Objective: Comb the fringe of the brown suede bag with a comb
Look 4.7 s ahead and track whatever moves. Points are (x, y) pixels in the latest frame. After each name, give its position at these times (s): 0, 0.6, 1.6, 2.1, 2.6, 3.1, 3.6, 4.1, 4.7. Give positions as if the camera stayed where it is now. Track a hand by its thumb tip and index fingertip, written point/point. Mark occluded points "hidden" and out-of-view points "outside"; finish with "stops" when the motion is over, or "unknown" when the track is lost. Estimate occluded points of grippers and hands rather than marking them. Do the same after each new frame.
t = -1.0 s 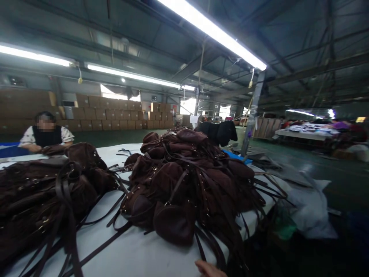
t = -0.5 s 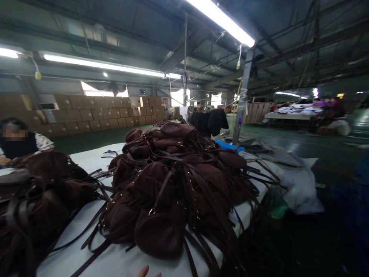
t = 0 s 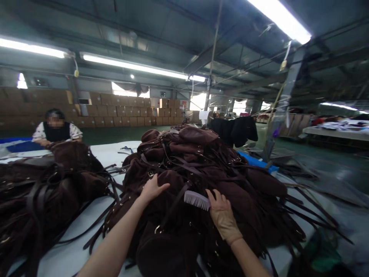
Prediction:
brown suede fringed bag: (166, 192) (96, 160) outside outside outside outside outside outside outside
pale lavender comb: (198, 201) (201, 201) (145, 217) outside outside outside outside outside outside
left hand: (166, 179)/(159, 174) (74, 142)/(68, 144) outside unknown
right hand: (216, 201)/(208, 189) (217, 200)/(208, 189) (110, 265)/(141, 222) unknown

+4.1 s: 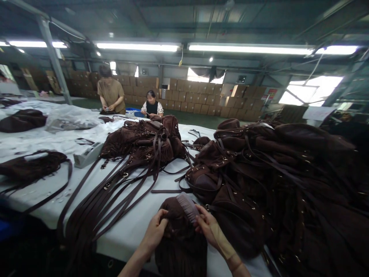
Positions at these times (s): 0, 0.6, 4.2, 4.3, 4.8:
brown suede fringed bag: (180, 239) (164, 243) (159, 236) (156, 233) (152, 227)
pale lavender comb: (189, 209) (158, 230) (184, 237) (190, 222) (177, 225)
left hand: (168, 217)/(171, 215) (163, 193)/(164, 191) (178, 216)/(178, 216) (176, 224)/(183, 216) (172, 214)/(176, 219)
right hand: (196, 214)/(193, 205) (163, 237)/(155, 225) (189, 242)/(189, 235) (193, 230)/(195, 221) (182, 227)/(180, 220)

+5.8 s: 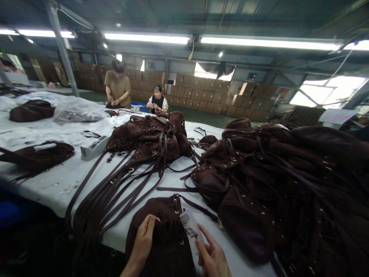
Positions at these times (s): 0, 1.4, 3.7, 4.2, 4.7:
brown suede fringed bag: (161, 237) (160, 239) (160, 237) (160, 241) (166, 215)
pale lavender comb: (191, 229) hidden hidden (147, 201) hidden
left hand: (156, 215)/(159, 224) (166, 213)/(175, 215) (187, 240)/(192, 234) (152, 187)/(146, 196) (169, 183)/(167, 183)

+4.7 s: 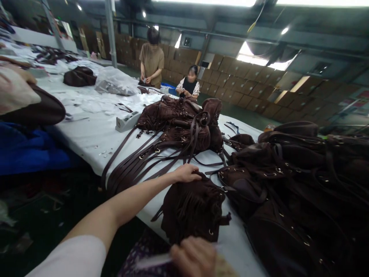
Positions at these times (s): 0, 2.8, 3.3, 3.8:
brown suede fringed bag: (193, 209) (186, 200) (188, 220) (181, 226)
pale lavender comb: hidden (170, 189) (189, 204) (206, 218)
left hand: (201, 178)/(198, 177) (168, 200)/(165, 183) (185, 184)/(185, 188) (157, 170)/(156, 173)

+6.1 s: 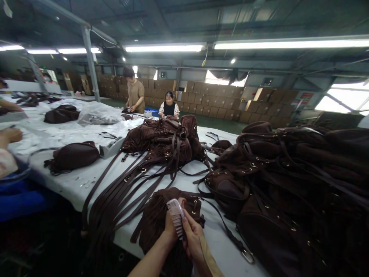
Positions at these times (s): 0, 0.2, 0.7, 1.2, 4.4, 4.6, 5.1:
brown suede fringed bag: (172, 228) (172, 227) (171, 225) (164, 220) (164, 218) (162, 219) (166, 212)
pale lavender comb: (176, 218) (179, 222) (236, 241) (221, 243) (164, 218) (158, 208) (144, 207)
right hand: (183, 214)/(179, 206) (184, 228)/(178, 218) (235, 247)/(237, 239) (217, 239)/(218, 230) (167, 219)/(170, 210) (161, 217)/(162, 200) (141, 236)/(146, 195)

